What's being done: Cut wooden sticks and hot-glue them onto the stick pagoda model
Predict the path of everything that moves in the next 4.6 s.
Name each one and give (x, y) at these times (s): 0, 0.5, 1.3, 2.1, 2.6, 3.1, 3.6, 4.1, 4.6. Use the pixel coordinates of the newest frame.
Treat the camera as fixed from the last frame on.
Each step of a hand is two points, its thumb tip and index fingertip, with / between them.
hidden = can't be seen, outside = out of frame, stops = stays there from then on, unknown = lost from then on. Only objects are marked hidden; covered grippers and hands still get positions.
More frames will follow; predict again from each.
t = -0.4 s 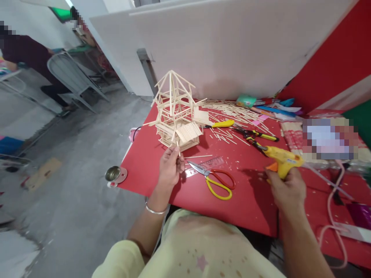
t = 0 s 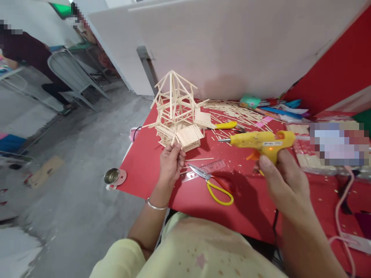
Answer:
yellow hot glue gun: (264, 144) (219, 132) (210, 130) (199, 124) (199, 124) (199, 124) (201, 126) (203, 128) (206, 132)
right hand: (259, 161)/(262, 161) (220, 143)/(229, 149) (210, 140)/(216, 141) (203, 133)/(208, 125) (205, 132)/(208, 124) (206, 133)/(209, 126) (208, 135)/(210, 128) (210, 137)/(212, 130) (213, 140)/(215, 133)

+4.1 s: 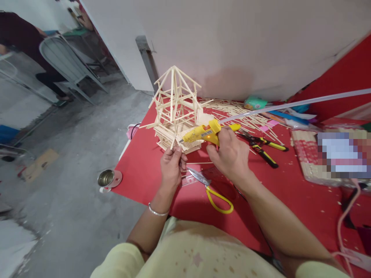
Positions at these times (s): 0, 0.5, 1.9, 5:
yellow hot glue gun: (206, 133) (209, 137) (250, 165) (250, 165)
right hand: (213, 143)/(216, 135) (216, 147)/(218, 139) (240, 177)/(240, 171) (184, 154)/(186, 149)

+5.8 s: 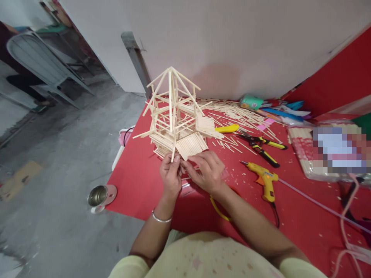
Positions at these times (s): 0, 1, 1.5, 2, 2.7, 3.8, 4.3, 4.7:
short wooden stick: (173, 154) (173, 154) (173, 154) (173, 154) (173, 154) (173, 154) (169, 155) (157, 161)

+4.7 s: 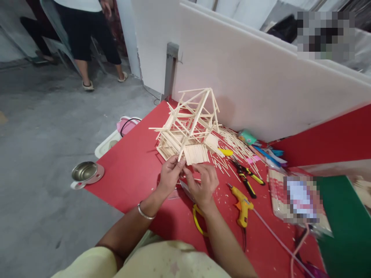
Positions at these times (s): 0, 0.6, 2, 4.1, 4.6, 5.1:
pink steel-lined mug: (87, 173) (87, 173) (96, 179) hidden (101, 173) (99, 176)
left hand: (185, 160)/(185, 165) (181, 167)/(181, 174) (73, 194)/(80, 197) unknown
right hand: (187, 170)/(193, 165) (190, 181)/(194, 176) (151, 204)/(148, 200) (184, 178)/(186, 174) (187, 173)/(187, 169) (205, 190)/(204, 185)

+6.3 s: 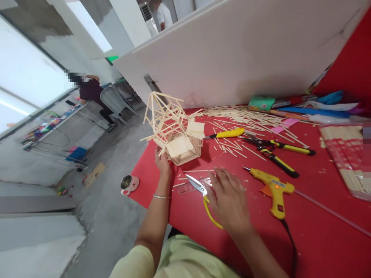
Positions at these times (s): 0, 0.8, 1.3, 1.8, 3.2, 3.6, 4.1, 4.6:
yellow hot glue gun: (275, 188) (275, 188) (274, 191) (229, 168) (248, 185) (232, 187) stops
yellow utility knife: (228, 134) (228, 134) (228, 134) (228, 134) (228, 134) (228, 134) (217, 135) (234, 121)
right hand: (208, 185)/(209, 174) (222, 183)/(222, 174) (268, 205)/(287, 205) (228, 183)/(236, 180) (259, 196)/(271, 191) (204, 168)/(204, 158) (218, 138)/(219, 134) (228, 126)/(232, 121)

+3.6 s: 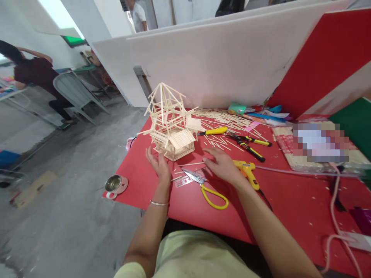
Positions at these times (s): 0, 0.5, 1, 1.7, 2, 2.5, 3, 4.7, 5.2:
yellow utility knife: (215, 131) (207, 132) (220, 122) (230, 123) stops
wooden stick pagoda model: (169, 125) (169, 125) (169, 125) (169, 125) (169, 125) (187, 123) (189, 123) (192, 124) (191, 125)
left hand: (160, 151)/(152, 147) (154, 146)/(151, 143) (167, 145)/(158, 142) (178, 146)/(170, 139) unknown
right hand: (205, 158)/(202, 150) (211, 133)/(210, 131) (217, 124)/(218, 121) (221, 133)/(220, 133) (229, 142)/(227, 140) (209, 152)/(205, 148) (202, 160)/(198, 154) (197, 165)/(194, 153) (197, 166)/(195, 152)

